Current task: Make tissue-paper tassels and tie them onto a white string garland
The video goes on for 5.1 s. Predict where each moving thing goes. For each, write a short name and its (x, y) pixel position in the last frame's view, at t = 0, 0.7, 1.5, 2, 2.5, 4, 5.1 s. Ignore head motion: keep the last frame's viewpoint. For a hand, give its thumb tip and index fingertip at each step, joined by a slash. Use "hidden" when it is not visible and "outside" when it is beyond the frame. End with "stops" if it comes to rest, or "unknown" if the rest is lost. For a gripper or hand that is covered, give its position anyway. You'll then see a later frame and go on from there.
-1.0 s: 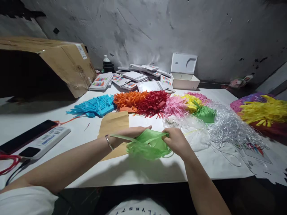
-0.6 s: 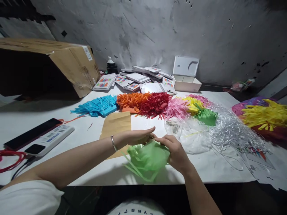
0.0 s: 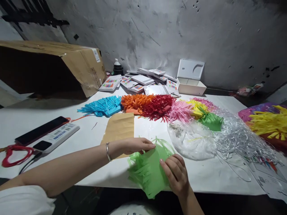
green fringed tissue-paper tassel: (152, 168) (153, 172) (194, 161) (141, 160) (143, 161) (143, 156) (141, 157)
left hand: (158, 148)/(153, 153) (159, 169)/(146, 167) (172, 178)/(171, 176) (124, 161)/(130, 151) (136, 177)/(140, 172) (135, 155)/(136, 159) (136, 159)/(137, 162)
right hand: (168, 167)/(160, 161) (170, 166)/(162, 159) (212, 162)/(212, 149) (150, 172)/(144, 163) (157, 174)/(152, 166) (151, 153)/(152, 160) (148, 159)/(145, 162)

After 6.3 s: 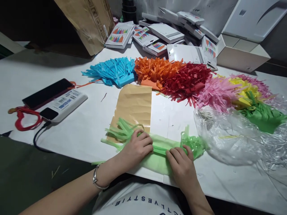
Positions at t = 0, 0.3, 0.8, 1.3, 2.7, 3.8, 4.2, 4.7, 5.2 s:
green fringed tissue-paper tassel: (159, 149) (161, 149) (159, 149) (161, 151) (237, 156) (210, 161) (201, 155) (198, 154) (205, 166)
right hand: (171, 156)/(164, 154) (173, 152)/(171, 155) (163, 151)/(163, 155) (170, 153)/(167, 154) (253, 172)/(252, 166) (226, 161)/(227, 153) (224, 158)/(216, 152) (218, 156)/(212, 150) (219, 159)/(218, 158)

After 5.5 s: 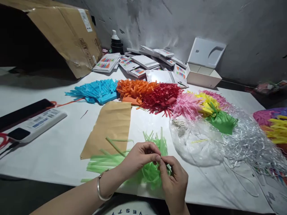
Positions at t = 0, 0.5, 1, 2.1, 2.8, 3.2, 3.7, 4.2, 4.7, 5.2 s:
green fringed tissue-paper tassel: (152, 167) (146, 160) (139, 157) hidden (96, 122) stops
green fringed tissue-paper tassel: (114, 167) (114, 167) (114, 167) (146, 155) (147, 153) (143, 148) (152, 153) (148, 154) (148, 156) (149, 158)
left hand: (163, 158)/(159, 156) (146, 168)/(145, 166) (138, 165)/(135, 171) unknown
right hand: (163, 162)/(159, 163) (149, 168)/(147, 169) (139, 171)/(134, 168) (150, 165)/(152, 156) (151, 165)/(156, 155) (145, 168)/(139, 155) (171, 149)/(172, 141) (152, 167)/(146, 164) (152, 172)/(147, 169) (152, 173)/(146, 170)

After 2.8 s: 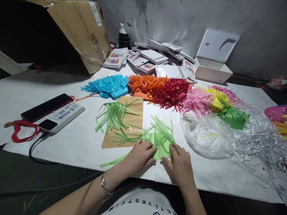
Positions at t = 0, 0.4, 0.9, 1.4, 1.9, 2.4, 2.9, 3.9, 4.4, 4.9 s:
green fringed tissue-paper tassel: (158, 145) (154, 140) (163, 145) (159, 145) (160, 147) (161, 149) (163, 148) (157, 145) (156, 152) (161, 153)
left hand: (154, 159)/(157, 151) (154, 158)/(156, 152) (155, 161)/(157, 152) (153, 164)/(155, 152) (154, 159)/(155, 158) (152, 159)/(157, 158) (158, 142)/(155, 147) (134, 131)/(138, 128) (148, 150)/(150, 153) (153, 157)/(158, 157)
right hand: (165, 155)/(170, 146) (162, 156)/(156, 145) (184, 141)/(184, 134) (167, 157)/(161, 153) (167, 160)/(163, 157) (168, 161)/(162, 158) (172, 151)/(171, 156) (167, 154)/(162, 154) (165, 159)/(161, 158) (166, 159)/(163, 159)

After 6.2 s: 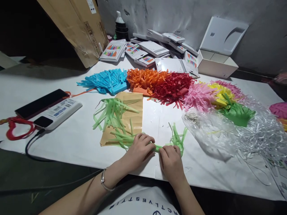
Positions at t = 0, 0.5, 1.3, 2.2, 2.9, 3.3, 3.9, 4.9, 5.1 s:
green fringed tissue-paper tassel: (157, 148) (157, 152) (157, 150) (160, 153) (161, 153) (164, 163) (180, 166) (176, 172) (174, 171)
left hand: (154, 148)/(155, 150) (148, 151)/(148, 154) (155, 149)/(155, 151) (152, 148)/(151, 151) (159, 151)/(161, 155) (172, 158)/(167, 159) (185, 158)/(179, 161) (180, 173)/(175, 168) (181, 176)/(178, 164)
right hand: (161, 152)/(158, 152) (169, 155)/(165, 155) (160, 152)/(157, 153) (171, 156)/(168, 158) (166, 154)/(162, 154) (174, 160)/(170, 157) (194, 164)/(188, 161) (193, 168)/(185, 164) (188, 171)/(179, 165)

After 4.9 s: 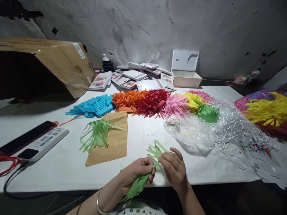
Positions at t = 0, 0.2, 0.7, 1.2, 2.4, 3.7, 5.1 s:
green fringed tissue-paper tassel: (152, 169) (150, 168) (143, 176) (151, 174) (181, 150) (144, 166) (103, 134)
left hand: (154, 169)/(153, 168) (154, 171)/(155, 163) (154, 166)/(153, 167) (156, 157)/(155, 162) (189, 127)/(187, 128) (147, 153)/(150, 154) (115, 109)/(117, 107)
right hand: (165, 163)/(158, 160) (162, 166)/(153, 162) (157, 167)/(150, 162) (158, 163)/(154, 156) (192, 139)/(189, 142) (151, 156)/(151, 165) (170, 130)/(166, 124)

